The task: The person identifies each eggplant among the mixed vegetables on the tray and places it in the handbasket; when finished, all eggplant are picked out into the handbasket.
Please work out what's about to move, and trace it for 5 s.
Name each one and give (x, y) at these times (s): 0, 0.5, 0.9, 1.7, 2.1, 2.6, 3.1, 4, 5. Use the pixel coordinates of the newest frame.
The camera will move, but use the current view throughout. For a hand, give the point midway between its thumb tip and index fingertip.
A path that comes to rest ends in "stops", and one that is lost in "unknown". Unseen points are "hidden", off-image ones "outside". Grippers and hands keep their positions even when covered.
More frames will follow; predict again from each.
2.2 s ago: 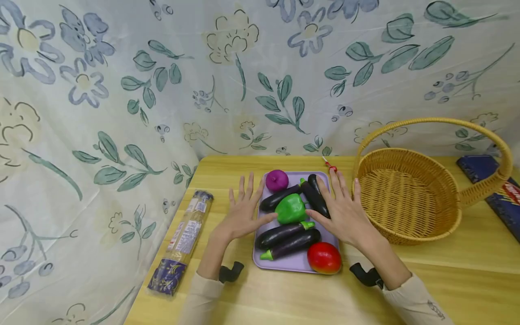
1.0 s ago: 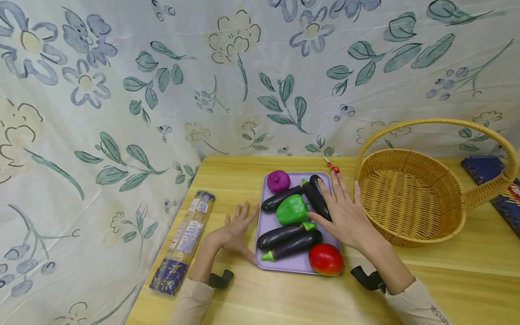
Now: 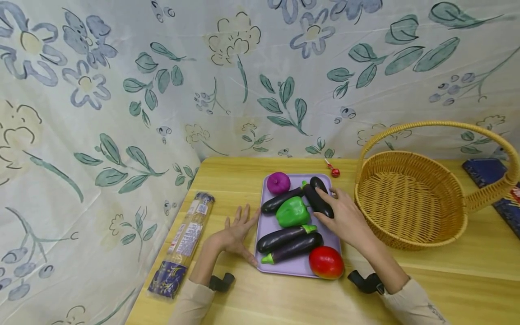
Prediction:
dark purple eggplant: (318, 201) (317, 201) (316, 200) (327, 199) (376, 188) (420, 180) (412, 175) (406, 185) (410, 187)
right hand: (320, 201) (318, 202) (316, 203) (331, 200) (377, 186) (428, 177) (419, 170) (416, 187) (412, 184)

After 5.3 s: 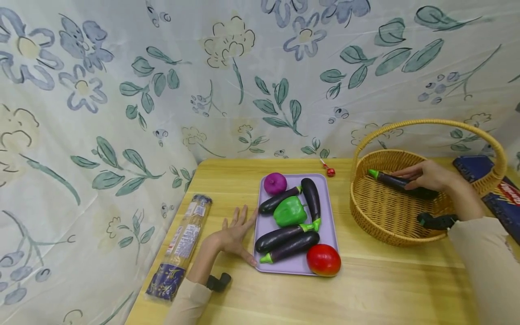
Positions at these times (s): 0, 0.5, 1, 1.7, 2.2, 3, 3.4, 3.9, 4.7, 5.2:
dark purple eggplant: (312, 200) (312, 200) (312, 200) (312, 200) (312, 200) (312, 199) (312, 198) (312, 198) (316, 194) (325, 184)
right hand: (406, 182) (396, 175) (357, 185) (315, 182) (313, 185) (312, 185) (312, 185) (312, 185) (315, 179) (321, 167)

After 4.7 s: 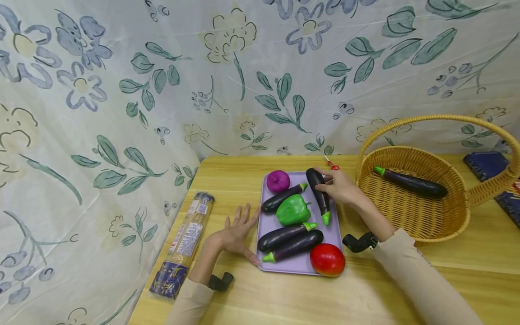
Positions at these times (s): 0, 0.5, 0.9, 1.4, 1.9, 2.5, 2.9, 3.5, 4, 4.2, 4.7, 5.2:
dark purple eggplant: (320, 194) (329, 185) (358, 178) (398, 185) (417, 189) (414, 187) (408, 187) (401, 187) stops
right hand: (319, 177) (325, 165) (352, 162) (385, 170) (399, 174) (395, 174) (390, 177) (382, 178) stops

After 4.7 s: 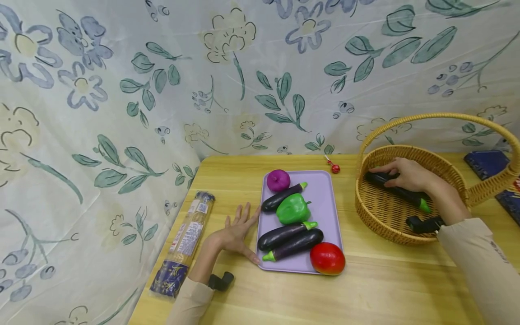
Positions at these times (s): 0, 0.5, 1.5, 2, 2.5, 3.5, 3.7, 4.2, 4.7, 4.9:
dark purple eggplant: (284, 234) (284, 234) (284, 234) (284, 234) (284, 234) (284, 234) (284, 234) (273, 235) stops
right hand: (382, 178) (382, 178) (381, 178) (378, 178) (346, 193) (271, 236) (270, 239) (269, 241) stops

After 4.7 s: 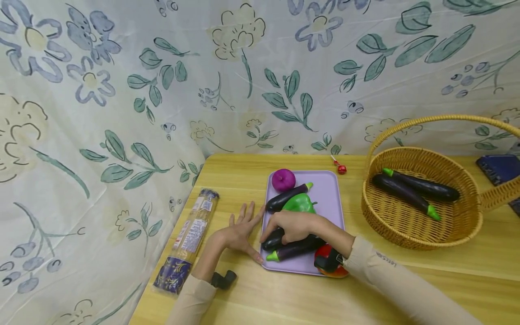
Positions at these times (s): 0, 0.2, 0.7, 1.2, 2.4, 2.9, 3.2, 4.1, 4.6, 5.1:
dark purple eggplant: (282, 236) (281, 236) (280, 236) (292, 223) (421, 194) (421, 195) (413, 196) (409, 201) stops
right hand: (276, 244) (276, 245) (273, 245) (282, 230) (397, 187) (398, 182) (387, 184) (383, 194) (383, 197) (382, 199)

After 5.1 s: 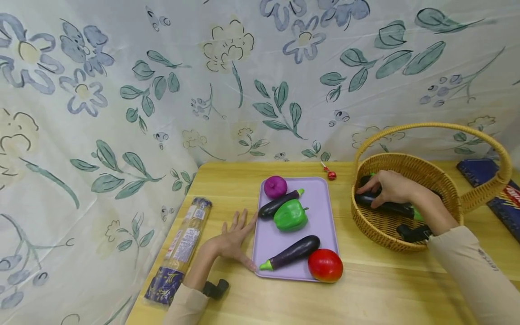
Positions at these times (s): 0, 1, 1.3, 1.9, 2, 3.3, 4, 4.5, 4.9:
right hand: (369, 202) (371, 200) (370, 200) (372, 199) (368, 202) (285, 257) (286, 260) stops

